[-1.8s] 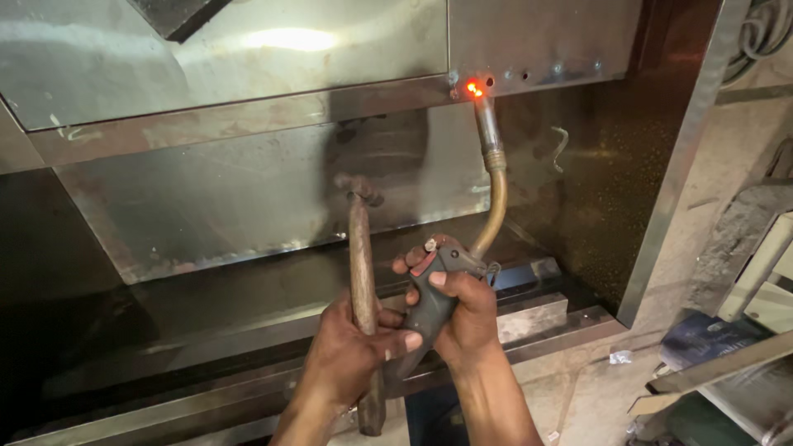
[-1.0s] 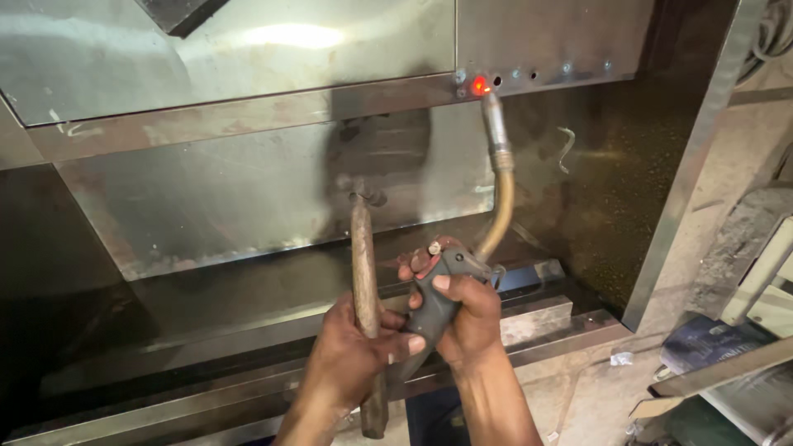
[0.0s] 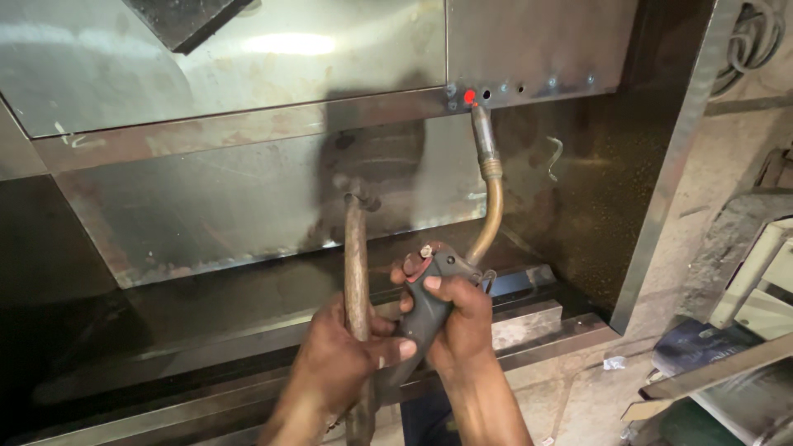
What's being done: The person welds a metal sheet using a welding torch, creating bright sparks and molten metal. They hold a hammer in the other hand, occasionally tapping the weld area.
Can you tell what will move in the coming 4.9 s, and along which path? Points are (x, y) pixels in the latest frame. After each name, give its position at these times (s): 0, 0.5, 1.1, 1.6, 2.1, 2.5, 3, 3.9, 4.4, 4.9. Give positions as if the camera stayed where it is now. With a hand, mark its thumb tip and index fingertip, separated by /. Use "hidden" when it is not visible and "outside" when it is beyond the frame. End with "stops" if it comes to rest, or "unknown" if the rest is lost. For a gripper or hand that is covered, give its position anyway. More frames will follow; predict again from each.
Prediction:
welding torch with curved brass neck: (473, 258) (475, 254) (477, 257) (473, 253) (469, 290) (425, 290) (453, 275) (473, 263) (488, 268) (491, 262)
wooden-handled ball-peen hammer: (357, 300) (358, 300) (361, 303) (359, 297) (356, 315) (298, 314) (315, 287) (364, 282) (378, 286) (381, 282)
left hand: (408, 349)/(382, 311) (411, 344)/(384, 310) (411, 349)/(386, 315) (409, 338)/(372, 316) (397, 375)/(376, 341) (339, 373)/(315, 338) (349, 347)/(320, 311) (399, 337)/(387, 290) (418, 347)/(398, 294) (421, 346)/(391, 304)
right hand: (434, 280)/(423, 257) (436, 280)/(427, 251) (436, 280)/(430, 256) (429, 275)/(421, 252) (433, 317)/(428, 281) (387, 319)/(384, 281) (415, 296)/(398, 261) (439, 284)/(426, 251) (454, 291)/(441, 256) (458, 286)/(441, 249)

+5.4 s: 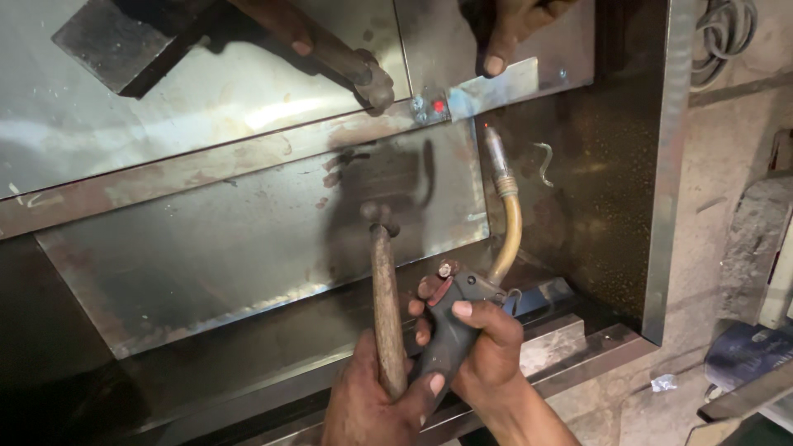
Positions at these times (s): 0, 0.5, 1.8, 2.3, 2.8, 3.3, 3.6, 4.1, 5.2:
welding torch with curved brass neck: (494, 278) (496, 283) (492, 285) (479, 272) (488, 278) (490, 273) stops
wooden-handled ball-peen hammer: (387, 315) (384, 318) (350, 301) (364, 314) (388, 319) (392, 307) stops
left hand: (436, 383)/(413, 321) (430, 390)/(401, 332) (357, 348)/(334, 309) (399, 406)/(362, 315) (377, 363)/(375, 322) (441, 396)/(391, 321) (427, 404)/(380, 325) (428, 408)/(383, 323) (430, 409)/(377, 321)
right hand: (464, 306)/(441, 276) (467, 313)/(442, 279) (453, 314)/(438, 278) (449, 313)/(424, 275) (463, 309)/(441, 287) (462, 307)/(439, 277) (463, 304)/(440, 276) stops

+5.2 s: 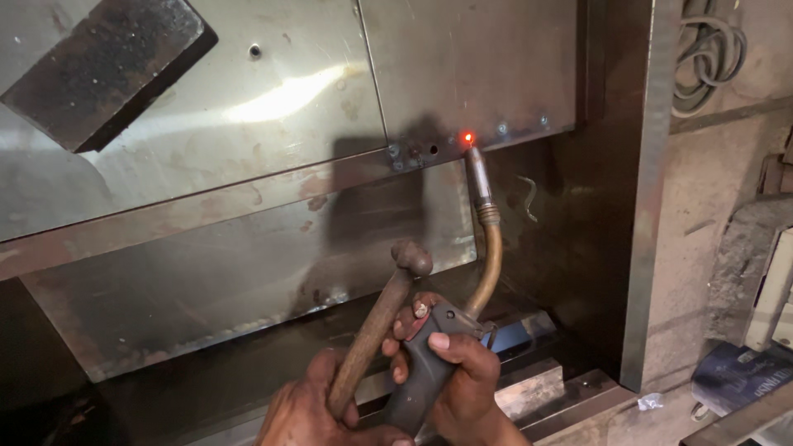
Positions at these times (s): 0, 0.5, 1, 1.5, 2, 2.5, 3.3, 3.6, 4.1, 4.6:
welding torch with curved brass neck: (475, 307) (473, 310) (471, 310) (469, 308) (468, 308) (467, 308) (468, 309) (462, 311) (461, 310) (457, 306)
wooden-handled ball-peen hammer: (369, 337) (368, 339) (365, 336) (363, 339) (359, 336) (353, 338) (352, 332) (346, 335) (348, 335) (347, 327)
left hand: (409, 445)/(360, 348) (409, 442)/(370, 336) outside/(359, 355) (403, 438)/(352, 356) (396, 439)/(344, 366) (387, 444)/(347, 364) outside/(343, 372) (380, 445)/(340, 366) (382, 444)/(337, 371) (391, 432)/(336, 360)
right hand: (440, 336)/(419, 313) (438, 334)/(417, 314) (440, 335)/(413, 318) (437, 335)/(417, 312) (438, 334)/(415, 314) (432, 331)/(412, 314) (430, 332)/(410, 300) (425, 333)/(404, 303) (421, 334)/(409, 313) (422, 330)/(404, 302)

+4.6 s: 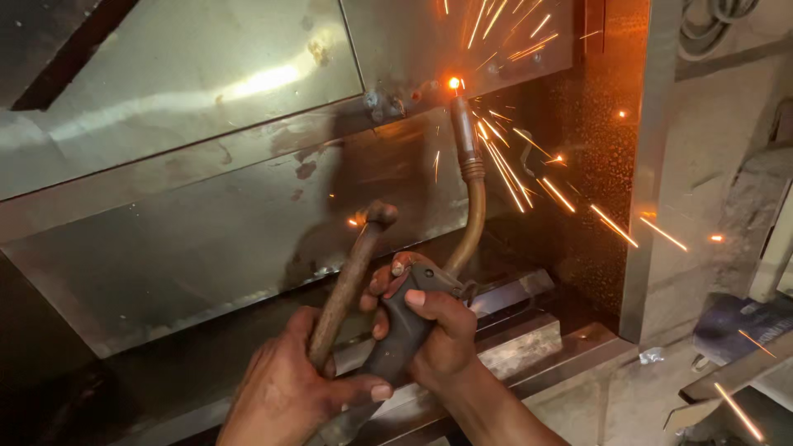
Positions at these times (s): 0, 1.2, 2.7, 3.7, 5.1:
left hand: (389, 394)/(334, 328) (392, 386)/(321, 338) (396, 400)/(340, 317) (387, 404)/(327, 349) (380, 399)/(327, 328)
right hand: (417, 294)/(399, 267) (417, 296)/(401, 270) (428, 303)/(411, 278) (424, 295)/(405, 279) (420, 300)/(400, 281)

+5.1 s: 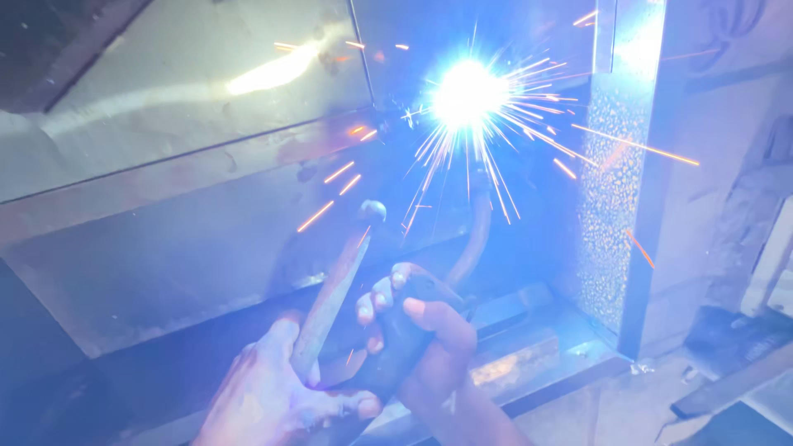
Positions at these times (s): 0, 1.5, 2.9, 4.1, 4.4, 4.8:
left hand: (373, 404)/(322, 330) (376, 406)/(326, 316) (357, 425)/(307, 355) (385, 404)/(329, 330) (380, 419)/(337, 333) (378, 413)/(333, 336)
right hand: (417, 306)/(397, 286) (412, 305)/(395, 278) (418, 316)/(396, 286) (422, 314)/(404, 289) (425, 323)/(408, 291) (427, 325)/(408, 298)

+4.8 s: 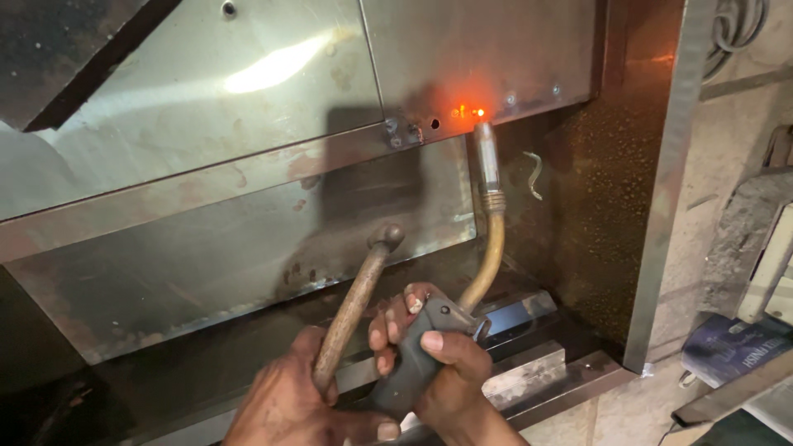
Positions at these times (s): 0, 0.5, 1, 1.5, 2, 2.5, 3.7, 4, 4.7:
wooden-handled ball-peen hammer: (348, 316) (346, 313) (347, 313) (342, 316) (341, 314) (340, 315) outside outside hidden
left hand: (385, 427)/(337, 347) (390, 432)/(339, 351) (387, 401)/(338, 349) (382, 437)/(335, 351) (379, 432)/(331, 353) (374, 433)/(331, 351) unknown
right hand: (435, 340)/(414, 311) (434, 332)/(412, 305) (438, 318)/(413, 293) (428, 328)/(407, 299) stops

